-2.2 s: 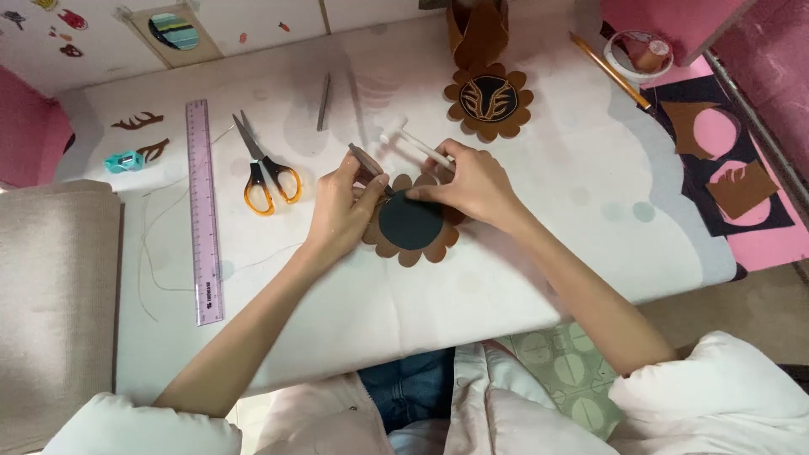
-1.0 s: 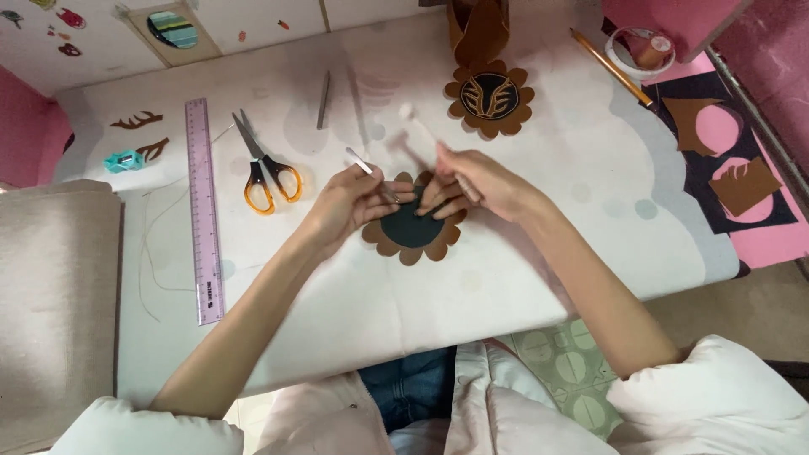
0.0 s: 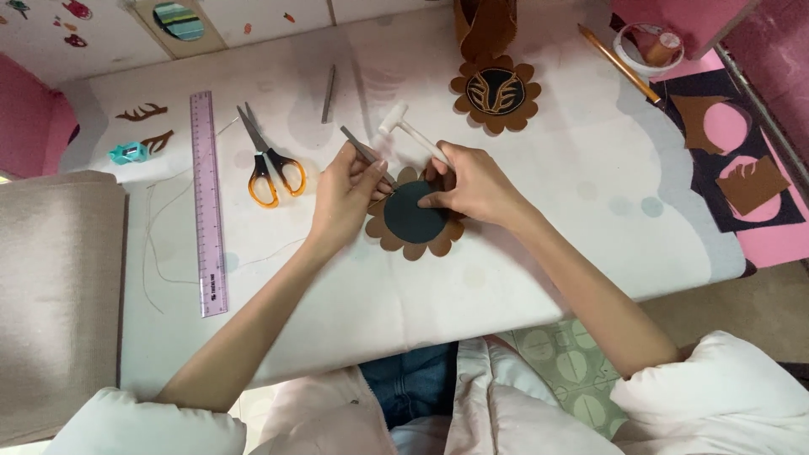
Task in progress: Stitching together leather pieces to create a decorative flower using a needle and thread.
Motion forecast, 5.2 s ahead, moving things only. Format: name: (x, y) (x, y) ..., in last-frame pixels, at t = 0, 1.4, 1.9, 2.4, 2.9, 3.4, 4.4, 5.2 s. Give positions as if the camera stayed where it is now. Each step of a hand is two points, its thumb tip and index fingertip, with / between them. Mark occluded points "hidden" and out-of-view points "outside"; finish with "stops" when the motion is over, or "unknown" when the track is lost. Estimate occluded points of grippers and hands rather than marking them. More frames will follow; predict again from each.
small white mallet: (420, 138) (437, 143) (454, 126) (554, 20) (455, 137) (579, 1) outside (454, 148)
metal leather punch: (367, 153) (390, 159) (398, 157) (398, 157) (401, 159) (400, 160) stops
left hand: (382, 164)/(381, 164) (400, 174)/(390, 178) (404, 175)/(395, 178) (404, 175)/(396, 178) (405, 176)/(398, 179) (406, 172)/(385, 188) stops
right hand: (422, 207)/(444, 179) (440, 155)/(443, 175) (482, 145)/(470, 173) (565, 91)/(537, 132) (501, 165)/(516, 171) (596, 93)/(575, 130) (632, 77)/(611, 100) (495, 184)/(521, 183)

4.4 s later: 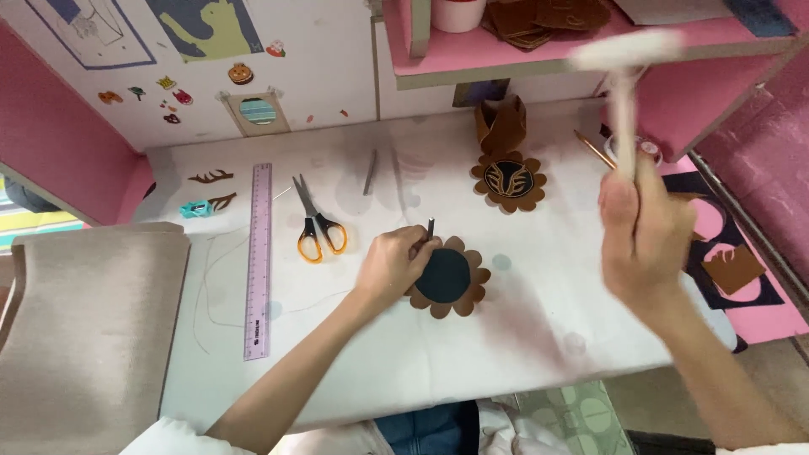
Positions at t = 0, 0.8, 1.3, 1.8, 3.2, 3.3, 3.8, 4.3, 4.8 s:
small white mallet: (624, 111) (478, 223) (614, 122) (486, 226) (560, 164) (483, 239) (553, 132) (549, 211) (500, 211)
metal leather punch: (430, 231) (431, 234) (429, 233) (431, 235) (428, 235) (430, 236) (429, 236) (423, 233) (409, 224)
brown leather flower with plain black center: (444, 276) (444, 276) (444, 276) (444, 276) (444, 276) (444, 276) (444, 276) (444, 276) (424, 273)
left hand: (434, 240)/(413, 256) (434, 241)/(416, 256) (432, 241)/(415, 255) (434, 243)/(419, 257) (430, 247)/(425, 247) (431, 247)/(427, 247) (434, 245)/(414, 258) (429, 242)/(412, 256) (419, 236)/(409, 238)
right hand: (624, 183)/(609, 196) (513, 254)/(535, 254) (607, 198)/(595, 208) (554, 251)/(551, 252) (558, 232)/(563, 248) (544, 277)/(534, 278) (568, 192)/(586, 198) (575, 239)/(598, 261) (504, 250)/(511, 270)

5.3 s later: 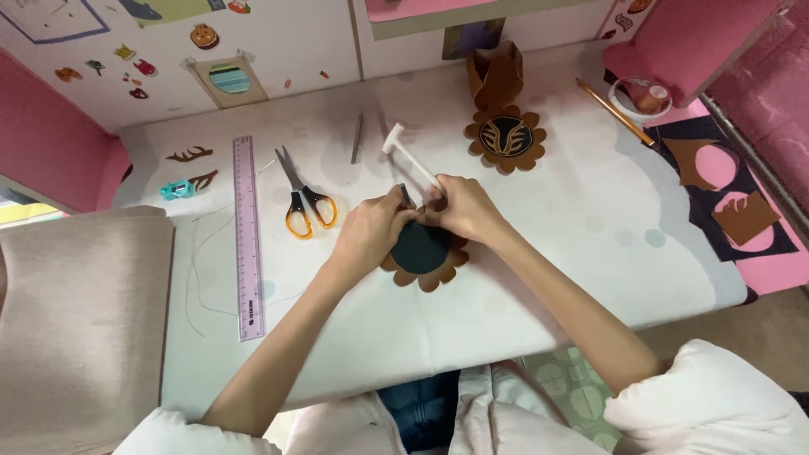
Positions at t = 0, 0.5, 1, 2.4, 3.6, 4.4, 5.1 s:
small white mallet: (415, 161) (408, 161) (412, 164) (545, 77) (575, 85) (573, 86) (478, 211)
metal leather punch: (407, 200) (390, 192) (394, 191) (420, 200) stops
right hand: (419, 218)/(437, 208) (417, 222)/(433, 207) (422, 224)/(438, 208) (563, 136)/(547, 194) (554, 182)/(552, 200) (578, 165)/(574, 186) (510, 241)/(526, 249)

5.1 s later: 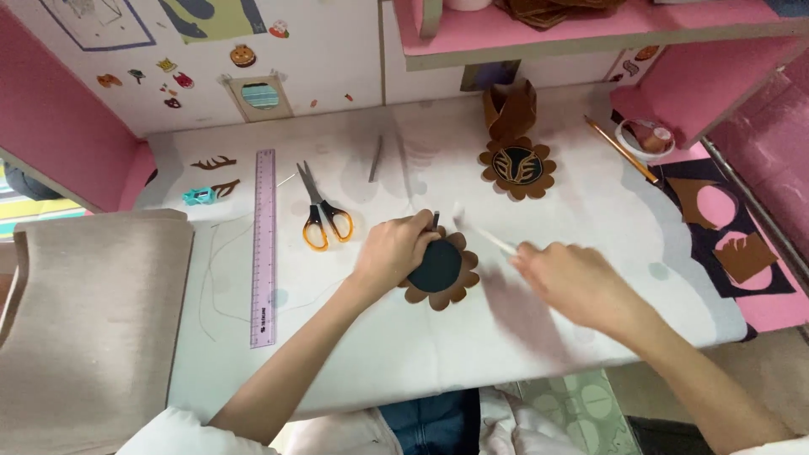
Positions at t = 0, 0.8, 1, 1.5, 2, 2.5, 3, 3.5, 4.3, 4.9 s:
small white mallet: (489, 236) (487, 128) (461, 210) (461, 187) (524, 151) (441, 169) (430, 175) (429, 179) (430, 178) (438, 178)
metal leather punch: (435, 224) (419, 212) (419, 215) (421, 214) (416, 214) (417, 209) (417, 215) (399, 203) (408, 208) (426, 211)
left hand: (435, 236)/(426, 234) (420, 231)/(410, 228) (420, 233)/(411, 229) (421, 230)/(411, 231) (419, 231)/(410, 232) (419, 223)/(410, 226) (421, 229)/(411, 228) (411, 219)/(405, 226) (423, 221)/(410, 231) (429, 224)/(419, 226)
right hand: (520, 267)/(534, 276) (504, 173)/(498, 216) (494, 242)/(507, 257) (506, 239)/(518, 251) (551, 194)/(577, 231) (439, 231)/(464, 225) (427, 232)/(444, 219) (429, 232)/(444, 222) (434, 232)/(445, 223) (438, 221)/(456, 221)

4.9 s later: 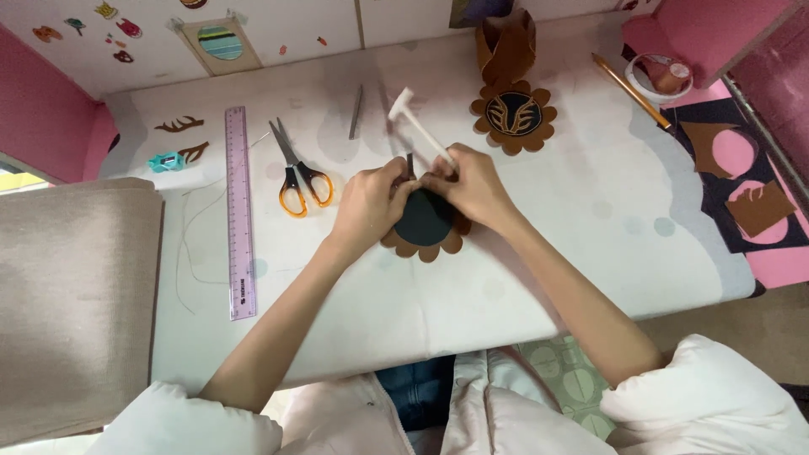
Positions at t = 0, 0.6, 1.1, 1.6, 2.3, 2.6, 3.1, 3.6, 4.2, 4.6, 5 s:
small white mallet: (423, 131) (497, 103) (459, 161) (549, 89) (474, 180) (470, 186) (458, 175) (658, 21) (533, 108) (537, 47) (419, 126)
right hand: (425, 179)/(444, 179) (552, 148)/(550, 177) (499, 192)/(520, 209) (551, 171)/(553, 186) (521, 195)/(526, 206) (537, 199)/(533, 206) (505, 203)/(517, 207) (603, 113)/(599, 159) (537, 170)/(527, 172) (542, 120)/(545, 157) (417, 192)/(437, 182)

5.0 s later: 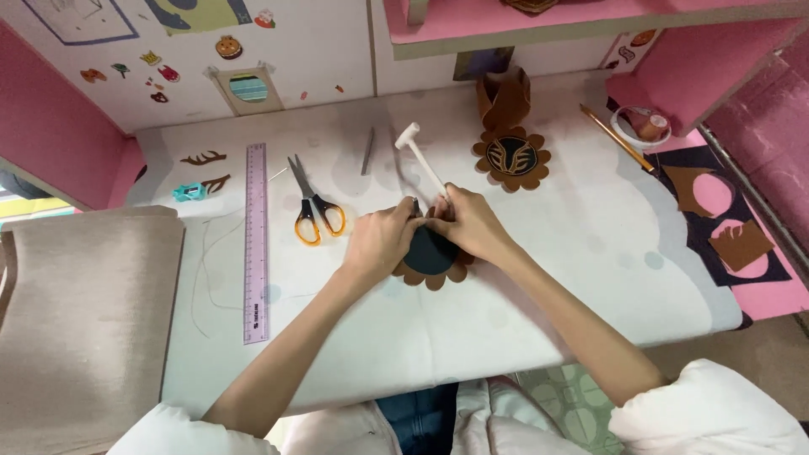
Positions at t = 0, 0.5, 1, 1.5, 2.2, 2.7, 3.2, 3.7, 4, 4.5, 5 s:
small white mallet: (427, 166) (427, 167) (429, 166) (428, 168) (452, 155) (595, 99) (500, 161) (473, 193) (472, 197) (469, 209) (589, 152)
metal leather punch: (416, 210) (410, 203) (403, 199) (407, 202) (423, 202) (425, 204) (430, 213) (427, 205) stops
left hand: (419, 222)/(410, 217) (414, 217)/(402, 197) (418, 214)/(408, 226) (415, 216)/(407, 224) (427, 220)/(416, 220) (425, 213)/(412, 221) (431, 226)/(420, 223) (427, 220)/(417, 219) stops
right hand: (424, 226)/(443, 217) (422, 227)/(443, 218) (429, 225)/(443, 214) (429, 224)/(442, 215) (471, 177)/(479, 207) (609, 179)/(589, 195) (549, 202)/(555, 209) (509, 231)/(519, 232) (517, 234)/(527, 239) (502, 238)/(528, 251) (549, 211)/(557, 222)

